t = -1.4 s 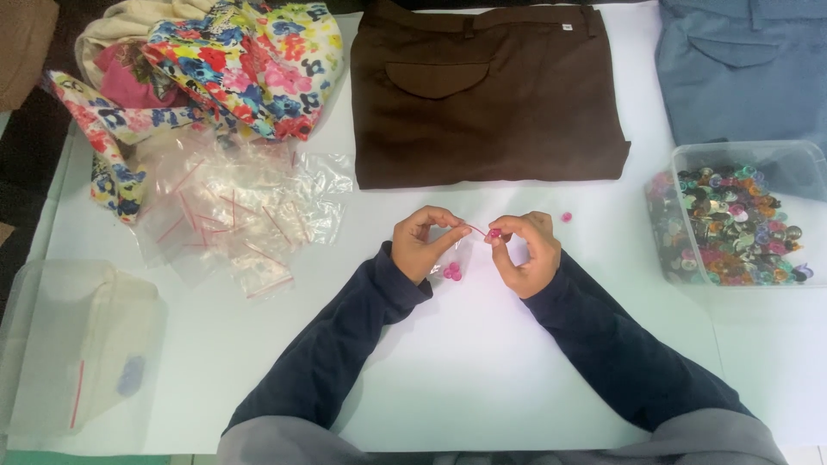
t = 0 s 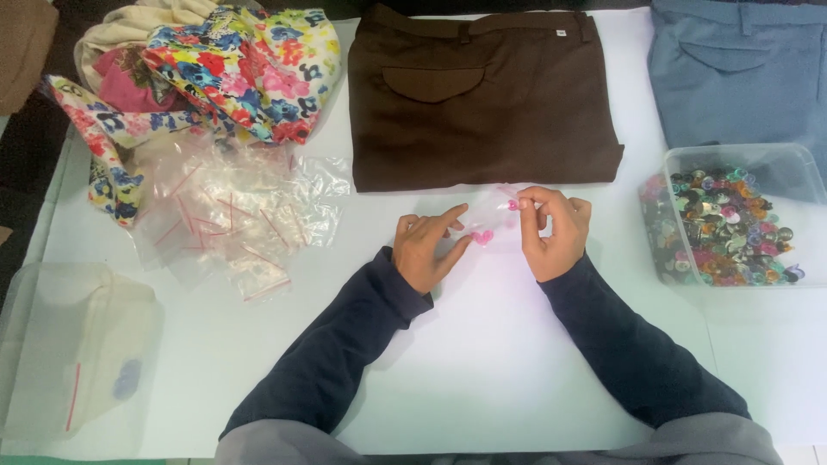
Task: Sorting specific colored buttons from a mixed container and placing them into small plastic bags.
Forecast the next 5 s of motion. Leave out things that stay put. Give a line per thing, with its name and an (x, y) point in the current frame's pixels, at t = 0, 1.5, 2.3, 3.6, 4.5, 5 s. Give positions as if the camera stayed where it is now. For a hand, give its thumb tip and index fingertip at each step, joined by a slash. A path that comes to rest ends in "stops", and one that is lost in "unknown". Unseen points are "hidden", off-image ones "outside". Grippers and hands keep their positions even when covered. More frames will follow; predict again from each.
small clear zip bag with pink buttons: (491, 216) (441, 249) (447, 244) (450, 248) (481, 214) (452, 244)
pink button: (513, 204) hidden (491, 223) hidden hidden hidden
left hand: (467, 238)/(466, 210) (474, 247)/(443, 201) (486, 254)/(459, 221) (483, 258)/(458, 223) (483, 251)/(481, 237) (484, 249)/(459, 206)
right hand: (526, 198)/(519, 198) (490, 247)/(491, 225) (488, 230)/(488, 217) (466, 259)/(465, 244) (519, 208)/(511, 214) (467, 249)/(463, 245)

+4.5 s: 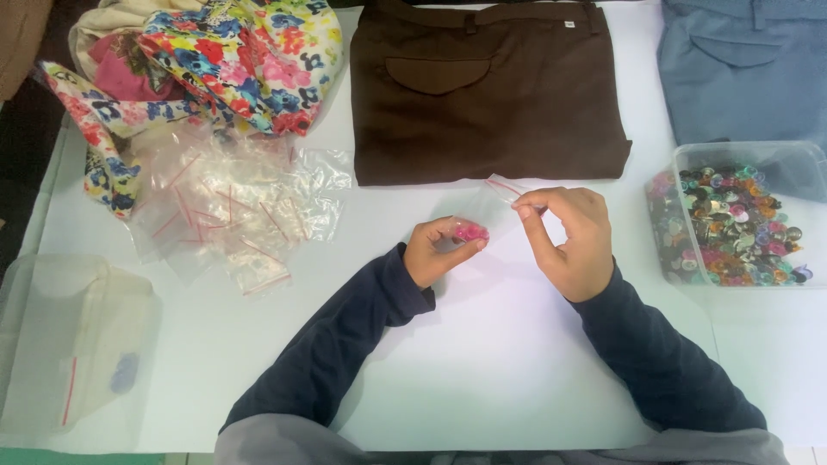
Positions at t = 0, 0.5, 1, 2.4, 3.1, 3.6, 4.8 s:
small clear zip bag with pink buttons: (486, 211) (455, 240) (460, 240) (432, 227) (449, 237) (460, 222) (480, 201)
pink button: (539, 213) (539, 213) (539, 213) (533, 211) (460, 234) hidden hidden
left hand: (487, 248)/(485, 234) (488, 246)/(463, 202) (490, 254)/(464, 199) (458, 241)/(412, 193) (469, 253)/(440, 199) (439, 250)/(433, 184) (476, 234)/(472, 216)
right hand: (525, 204)/(516, 211) (471, 246)/(467, 242) (571, 204)/(569, 189) (523, 214)/(520, 210) (483, 244)/(483, 209) (470, 238)/(472, 232) (479, 226)/(478, 218)

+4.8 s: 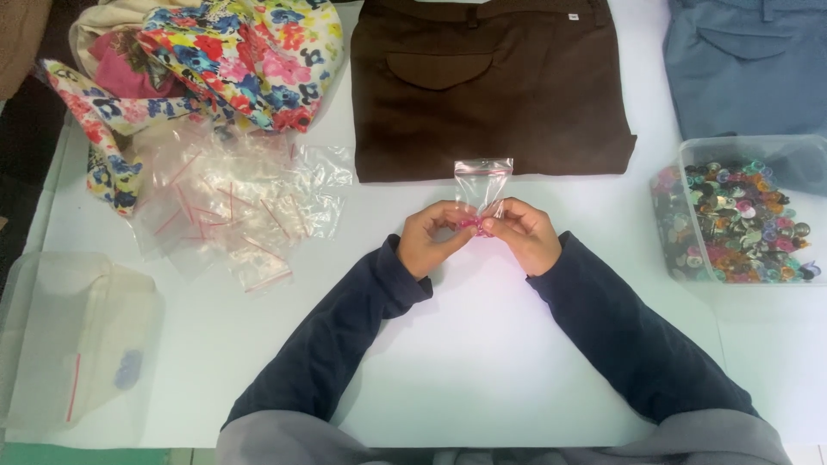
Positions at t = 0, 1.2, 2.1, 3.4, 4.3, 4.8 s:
small clear zip bag with pink buttons: (482, 196) (475, 199) (484, 197) (476, 207) (475, 202) (477, 241)
left hand: (478, 230)/(474, 212) (471, 226)/(465, 224) (476, 226)/(469, 212) (473, 225)/(470, 218) (476, 230)/(472, 214) (472, 240)/(476, 230)

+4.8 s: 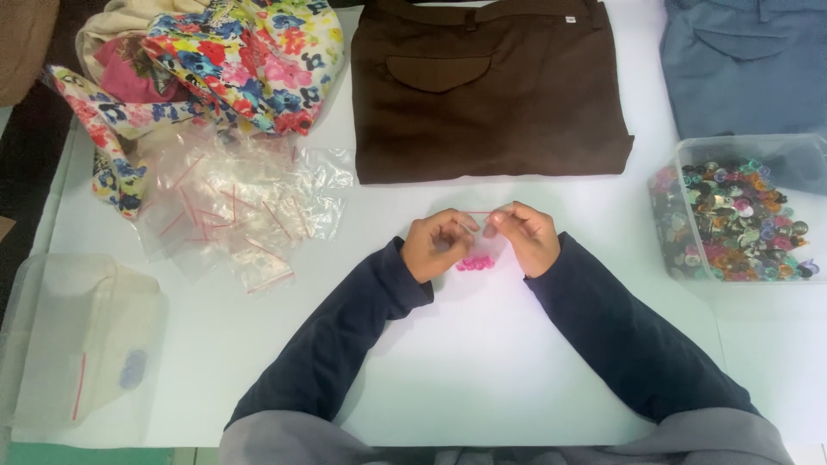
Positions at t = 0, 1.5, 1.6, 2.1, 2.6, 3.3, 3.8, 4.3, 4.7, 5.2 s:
small clear zip bag with pink buttons: (477, 242) (475, 253) (476, 253) (476, 249) (479, 252) (474, 248) (479, 251) (480, 250) (480, 242) (463, 225)
left hand: (472, 241)/(476, 230) (474, 222)/(474, 223) (476, 223)/(475, 224) (470, 221)/(469, 220) (475, 225)/(473, 220) (470, 218)/(471, 217) (476, 222)/(476, 222) (473, 220)/(474, 219) (464, 211)/(465, 219) (434, 193)/(455, 199)
right hand: (494, 215)/(488, 223) (477, 226)/(476, 230) (477, 226)/(475, 228) (495, 214)/(480, 222) (484, 221)/(484, 222) (492, 215)/(486, 219) (480, 224)/(481, 220) (483, 221)/(481, 221) (503, 208)/(487, 212) (476, 231)/(472, 230)

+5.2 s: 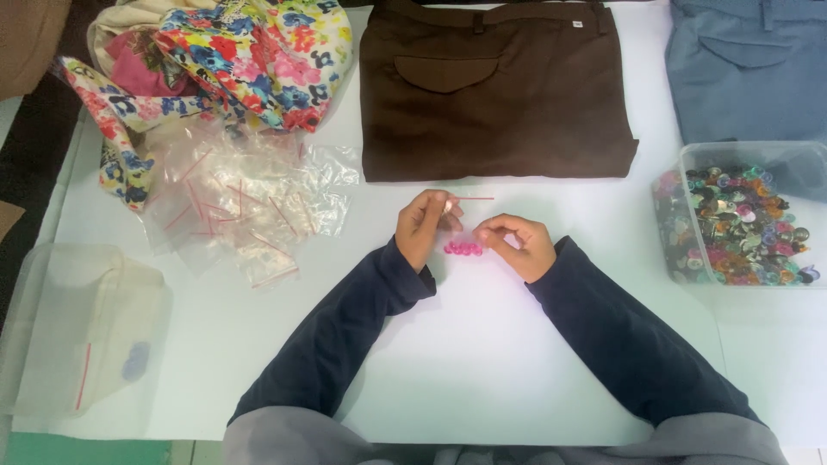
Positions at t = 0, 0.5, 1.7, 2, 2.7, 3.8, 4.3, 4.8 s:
small clear zip bag with pink buttons: (467, 226) (482, 210) (472, 210) (474, 210) (472, 208) (472, 214) (473, 211) (478, 216)
left hand: (439, 193)/(459, 200) (475, 222)/(479, 213) (477, 224)/(473, 200) (479, 220)/(477, 209) (479, 231)/(472, 202) (482, 231)/(481, 219) (483, 229)/(477, 211) (483, 234)/(476, 210)
right hand: (480, 232)/(476, 231) (484, 226)/(484, 209) (482, 231)/(491, 205) (484, 225)/(487, 212) (484, 228)/(488, 219) (488, 227)/(487, 214) (482, 231)/(485, 221) (496, 218)/(496, 215)

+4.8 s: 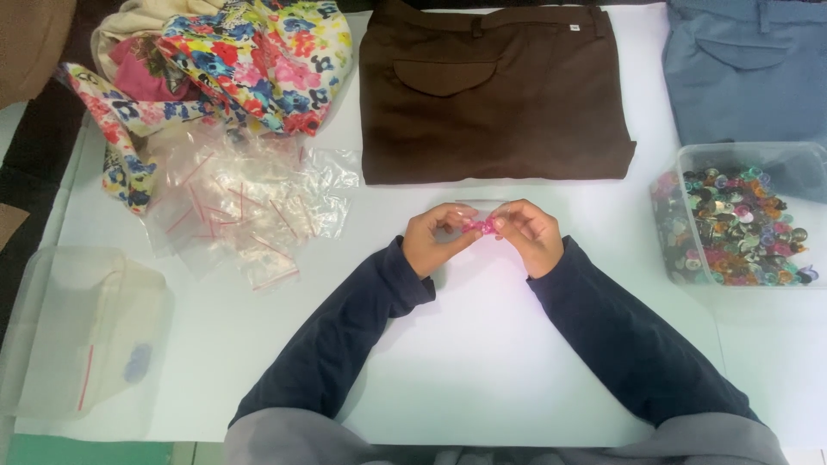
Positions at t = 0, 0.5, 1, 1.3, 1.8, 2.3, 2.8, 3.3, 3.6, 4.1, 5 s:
small clear zip bag with pink buttons: (477, 218) (480, 217) (482, 223) (477, 217) (461, 244) (376, 307) (111, 355) (41, 338) (106, 326) (119, 333) (98, 338)
left hand: (482, 236)/(475, 212) (481, 235)/(474, 211) (473, 225)/(473, 219) (469, 224)/(470, 216) (459, 262)/(450, 253) (372, 312)/(368, 315) (114, 357)/(101, 357) (63, 354)/(12, 342) (112, 369)/(48, 354) (119, 362)/(106, 353) (69, 383)/(61, 375)
right hand: (494, 220)/(494, 217) (496, 216)/(493, 214) (494, 218)/(493, 216) (488, 222)/(488, 208) (463, 254)/(457, 246) (385, 305)/(379, 304) (114, 340)/(87, 333) (48, 305)/(29, 307) (122, 291)/(110, 294) (140, 291)/(133, 292) (124, 288)/(110, 293)

